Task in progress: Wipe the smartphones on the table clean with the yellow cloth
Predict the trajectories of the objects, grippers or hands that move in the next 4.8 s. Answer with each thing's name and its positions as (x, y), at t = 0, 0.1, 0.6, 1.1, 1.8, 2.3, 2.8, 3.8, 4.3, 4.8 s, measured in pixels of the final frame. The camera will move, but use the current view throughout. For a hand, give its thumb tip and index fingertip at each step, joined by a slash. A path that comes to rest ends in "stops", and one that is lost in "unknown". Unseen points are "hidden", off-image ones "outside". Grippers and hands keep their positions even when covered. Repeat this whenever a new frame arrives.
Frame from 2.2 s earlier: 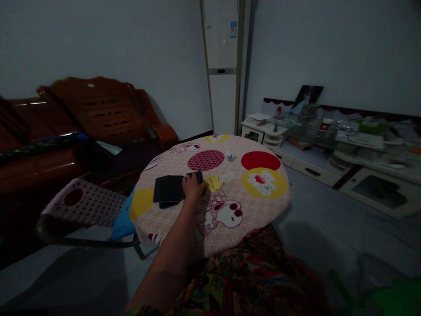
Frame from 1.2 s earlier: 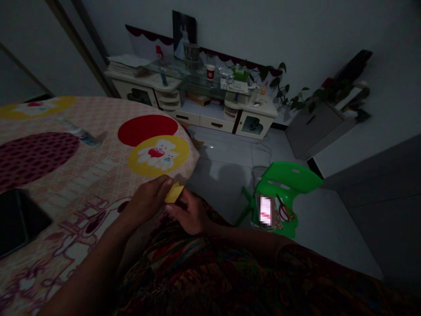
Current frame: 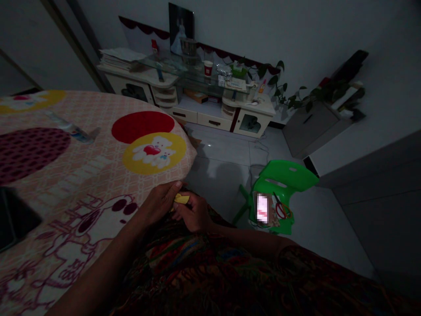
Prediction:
yellow cloth: (182, 199) (182, 199) (182, 199) (153, 193) (107, 186) (114, 175) (87, 166) (123, 164) (100, 166) (59, 185)
teal-backed smartphone: (6, 219) (6, 219) (6, 219) (6, 219) (2, 211) (62, 193) (98, 198) (104, 194) (96, 198) (94, 199)
left hand: (183, 183)/(187, 185) (183, 182)/(187, 184) (182, 183)/(187, 184) (133, 184)/(151, 185) (40, 219)/outside (57, 198)/(66, 190) (57, 204)/(103, 186) (71, 197)/(109, 185) (62, 200)/(100, 187) (63, 198)/(87, 189)
right hand: (172, 204)/(172, 199) (172, 204)/(172, 198) (171, 204)/(171, 198) (147, 199)/(148, 195) (102, 189)/(111, 187) (109, 176)/(113, 170) (82, 166)/(85, 163) (117, 163)/(119, 160) (101, 167)/(96, 163) (67, 183)/(57, 183)

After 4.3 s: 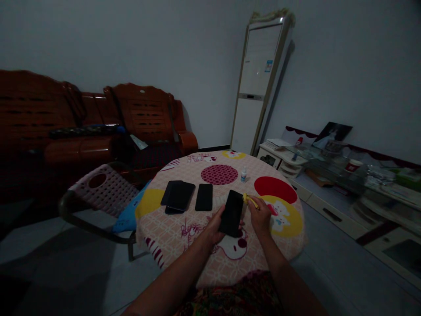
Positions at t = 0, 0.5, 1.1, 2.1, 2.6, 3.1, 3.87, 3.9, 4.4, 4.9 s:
yellow cloth: (249, 200) (231, 198) (229, 201) (238, 195) (238, 194) (238, 192) (241, 192) (241, 192) (242, 193) (237, 193)
left hand: (225, 204)/(238, 209) (225, 203)/(232, 205) (225, 204)/(231, 204) (226, 204)/(235, 207) stops
right hand: (250, 201)/(248, 197) (233, 199)/(230, 196) (232, 202)/(229, 200) (241, 198)/(238, 195) (241, 195)/(238, 193) (241, 194)/(238, 191) (244, 194)/(241, 191) (244, 194)/(241, 191) (245, 194)/(241, 191) (242, 195)/(238, 193)

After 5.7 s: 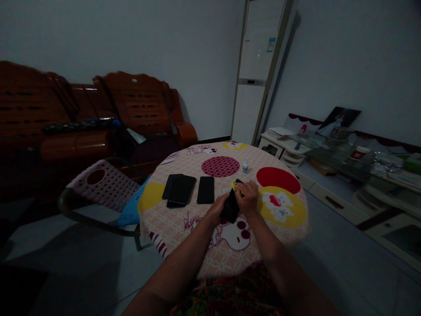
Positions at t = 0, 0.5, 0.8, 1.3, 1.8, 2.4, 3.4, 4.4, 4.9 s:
yellow cloth: (236, 187) (237, 186) (225, 198) (226, 192) (234, 189) (236, 190) (229, 209) (222, 211) (219, 209)
teal-backed smartphone: (231, 203) (230, 201) (230, 197) (230, 199) (231, 199) (229, 199) (225, 195) stops
left hand: (230, 193)/(235, 197) (226, 191)/(236, 196) (222, 189)/(229, 195) (219, 187)/(231, 194) (219, 187)/(233, 193) (221, 189)/(233, 194) (217, 187)/(231, 190) (212, 186)/(228, 190) (213, 186)/(228, 191)
right hand: (240, 188)/(236, 185) (243, 187)/(238, 185) (230, 198)/(225, 197) (232, 194)/(227, 191) (238, 191)/(234, 188) (239, 193)/(236, 191) (233, 209)/(229, 210) (228, 210)/(224, 211) (224, 209)/(220, 209)

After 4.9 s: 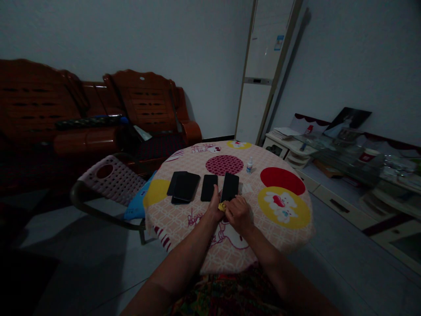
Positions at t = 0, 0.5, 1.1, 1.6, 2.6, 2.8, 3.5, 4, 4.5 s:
yellow cloth: (222, 206) (225, 202) (230, 207) (248, 195) (250, 194) (249, 194) (247, 196) (236, 192) (239, 184)
teal-backed smartphone: (230, 190) (230, 192) (231, 193) (233, 198) (234, 199) (234, 199) (228, 197) (232, 203) (232, 207)
left hand: (217, 184)/(232, 189) (217, 184)/(232, 191) (222, 187)/(235, 193) (227, 190)/(234, 193) (230, 190)/(233, 190) (230, 190)/(232, 188) (225, 190)/(239, 193) (230, 192)/(240, 195) (232, 193)/(244, 200)
right hand: (227, 207)/(223, 206) (230, 205)/(226, 203) (235, 208)/(231, 208) (250, 196)/(247, 193) (252, 196)/(251, 193) (251, 195)/(250, 194) (249, 196)/(248, 194) (240, 195)/(236, 190) (243, 186)/(240, 182)

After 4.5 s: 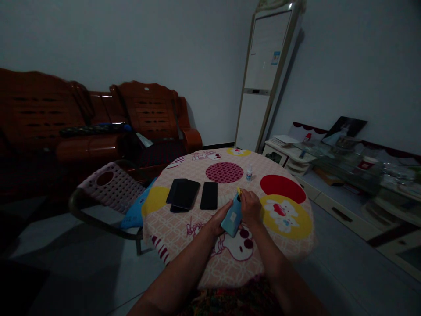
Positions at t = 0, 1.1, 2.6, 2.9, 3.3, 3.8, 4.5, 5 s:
yellow cloth: (239, 191) (242, 193) (244, 194) (242, 195) (238, 201) (244, 195) (244, 197) (240, 200)
right hand: (243, 194)/(240, 190) (247, 196)/(242, 191) (249, 196)/(244, 192) (246, 197)/(241, 191) (243, 203)/(238, 199) (249, 198)/(245, 194) (249, 201)/(244, 197) (245, 202)/(240, 198)

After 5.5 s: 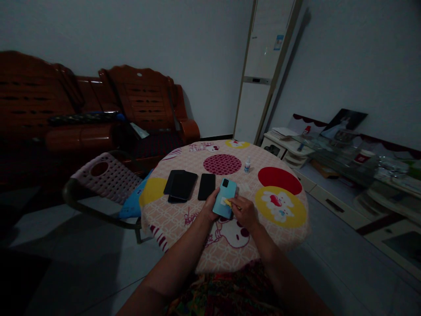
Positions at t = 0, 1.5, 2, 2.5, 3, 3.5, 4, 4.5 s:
right hand: (233, 204)/(227, 201) (230, 200)/(225, 197) (228, 204)/(223, 201) (231, 203)/(226, 199) (235, 199)/(230, 195) (236, 203)/(230, 198) (228, 211)/(222, 207) (232, 208)/(227, 203)

